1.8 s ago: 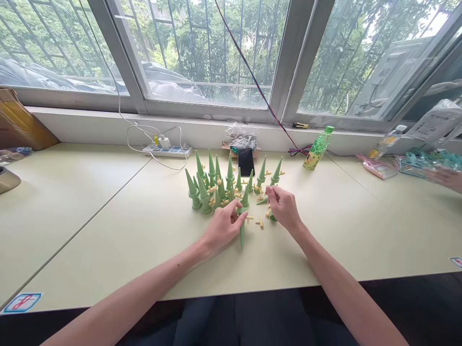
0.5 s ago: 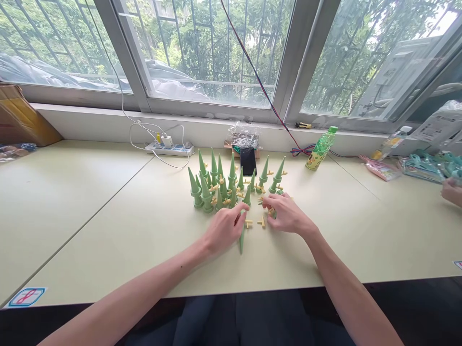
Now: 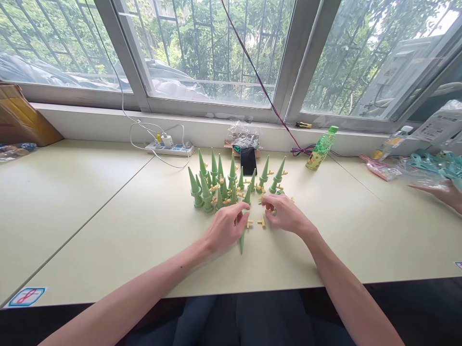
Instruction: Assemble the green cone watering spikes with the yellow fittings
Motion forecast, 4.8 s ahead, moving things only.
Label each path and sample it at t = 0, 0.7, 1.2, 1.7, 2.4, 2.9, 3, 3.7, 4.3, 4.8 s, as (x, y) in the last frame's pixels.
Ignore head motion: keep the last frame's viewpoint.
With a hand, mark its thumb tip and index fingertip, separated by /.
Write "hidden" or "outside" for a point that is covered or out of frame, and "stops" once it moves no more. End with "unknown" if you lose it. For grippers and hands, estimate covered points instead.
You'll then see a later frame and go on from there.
green cone watering spike: (242, 233) (243, 230) (246, 226) (246, 217) (246, 215) (246, 214) (246, 214) (244, 210) stops
yellow valve fitting: (250, 224) (254, 223) (257, 222) (252, 209) (251, 206) stops
left hand: (248, 213)/(250, 213) (250, 222)/(250, 215) (254, 222)/(252, 214) (251, 210)/(243, 206) (250, 207)/(240, 205) (250, 207)/(240, 205) stops
right hand: (270, 211)/(265, 211) (264, 206)/(258, 207) (262, 205)/(255, 208) (261, 200)/(254, 201) (263, 196)/(257, 196) (258, 201)/(253, 202) (257, 202)/(253, 202) (254, 204)/(250, 203) (256, 202)/(252, 206) (253, 204)/(252, 210)

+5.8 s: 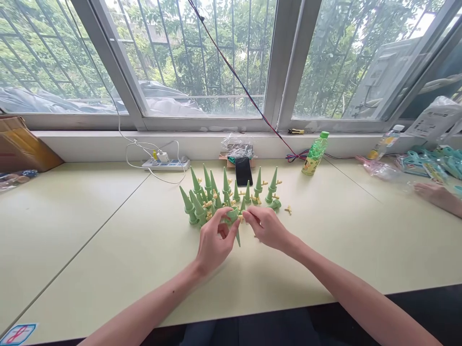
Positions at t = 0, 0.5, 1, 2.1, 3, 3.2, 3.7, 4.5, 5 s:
green cone watering spike: (235, 225) (236, 226) (238, 225) (239, 225) (239, 227) (237, 225) (238, 227) (239, 226) (245, 222)
yellow valve fitting: (242, 217) (243, 217) (245, 217) (246, 217) (246, 220) (244, 217) (246, 219) (247, 221) (251, 216)
left hand: (239, 223)/(233, 214) (239, 221)/(233, 214) (242, 222)/(236, 214) (243, 222)/(237, 214) (247, 225)/(240, 212) (245, 223)/(237, 211) (246, 225)/(239, 213) (246, 227)/(241, 216) (245, 228)/(246, 214)
right hand: (245, 212)/(254, 226) (246, 222)/(244, 213) (251, 215)/(250, 220) (248, 220)/(249, 220) (252, 216)/(259, 228) (249, 218)/(250, 220) (251, 218)/(253, 224) (251, 218)/(258, 227) (256, 209)/(261, 223)

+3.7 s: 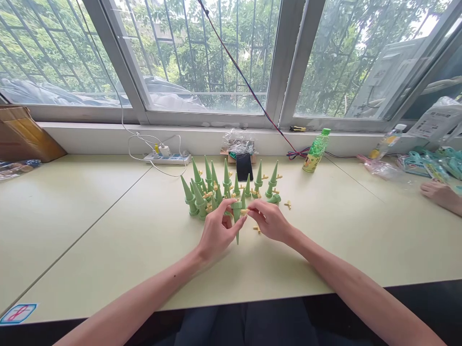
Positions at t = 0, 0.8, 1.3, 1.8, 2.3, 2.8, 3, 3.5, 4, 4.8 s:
green cone watering spike: (237, 219) (238, 218) (244, 214) (242, 206) (238, 209) (236, 207) hidden hidden hidden hidden
green cone watering spike: (273, 200) (273, 200) (273, 200) (273, 200) (273, 200) (266, 203) (266, 202) (258, 206) (248, 219) (241, 220)
left hand: (245, 217)/(238, 205) (245, 219)/(240, 209) (244, 220)/(245, 207) (245, 220)/(243, 225) (241, 216)/(239, 212) (239, 215)/(233, 213) (244, 218)/(235, 222) (247, 220)/(243, 225) (252, 224)/(250, 215) (249, 218)/(252, 204)
right hand: (250, 210)/(252, 217) (250, 210)/(257, 220) (255, 202)/(260, 216) (268, 189)/(274, 202) (278, 188)/(278, 193) (276, 195)/(277, 195) (277, 196)/(276, 195) (267, 195)/(268, 194) (251, 208)/(253, 210) (256, 230)/(255, 230)

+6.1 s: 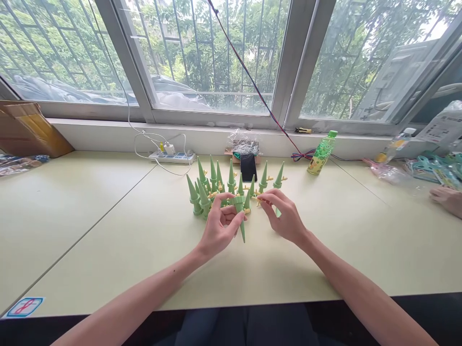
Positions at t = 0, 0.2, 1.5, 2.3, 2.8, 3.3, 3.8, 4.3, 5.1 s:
yellow valve fitting: (258, 200) (256, 202) (250, 210) (253, 222) (252, 212) (250, 212) (249, 216) (251, 217) (249, 213)
left hand: (245, 212)/(236, 202) (245, 212)/(236, 202) (248, 219)/(241, 204) (251, 226)/(250, 217) (250, 220)/(246, 210) (250, 219)/(244, 208) (249, 221)/(246, 211) (250, 221)/(248, 212) (247, 219)/(245, 210)
right hand: (264, 204)/(257, 202) (264, 205)/(255, 204) (260, 210)/(251, 210) (257, 212)/(263, 229) (261, 210)/(261, 221) (258, 214)/(256, 221) (257, 215)/(262, 227) (257, 212)/(265, 228) (255, 213)/(254, 218)

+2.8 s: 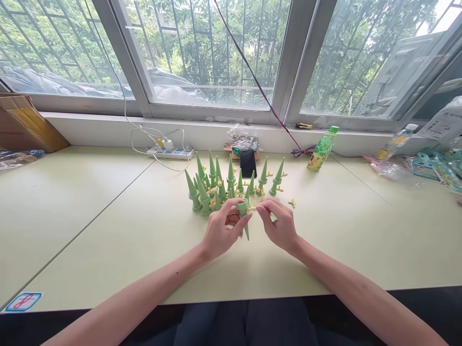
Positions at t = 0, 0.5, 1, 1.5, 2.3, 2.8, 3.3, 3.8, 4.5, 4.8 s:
green cone watering spike: (244, 216) (243, 215) (242, 216) (242, 218) (242, 217) (244, 219) (242, 217) (246, 219) (251, 208) (247, 215)
yellow valve fitting: (251, 209) (249, 208) (248, 212) (250, 213) (249, 209) (251, 214) (250, 209) (254, 215) (261, 209) (258, 212)
left hand: (249, 216)/(246, 206) (249, 215)/(244, 204) (249, 217)/(245, 207) (250, 217)/(247, 208) (246, 215)/(244, 206) (248, 217)/(247, 209) (246, 214)/(244, 207) (251, 223)/(251, 210) (239, 208)/(243, 223) (242, 205)/(252, 234)
right hand: (260, 206)/(260, 217) (257, 210)/(256, 218) (256, 211)/(261, 223) (256, 209)/(264, 225) (255, 209)/(253, 214) (256, 209)/(266, 225) (252, 211)/(253, 217) (257, 208)/(264, 223) (264, 204)/(267, 219) (260, 209)/(261, 220)

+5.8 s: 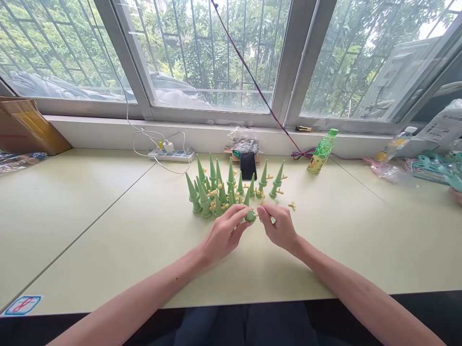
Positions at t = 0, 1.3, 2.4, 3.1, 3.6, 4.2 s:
green cone watering spike: (250, 215) (254, 226) (256, 210) (250, 214) stops
left hand: (248, 222)/(257, 215) (253, 220)/(259, 226) (250, 216)/(246, 221) (250, 218)/(247, 228) (252, 223)/(254, 220) (248, 208)/(251, 234)

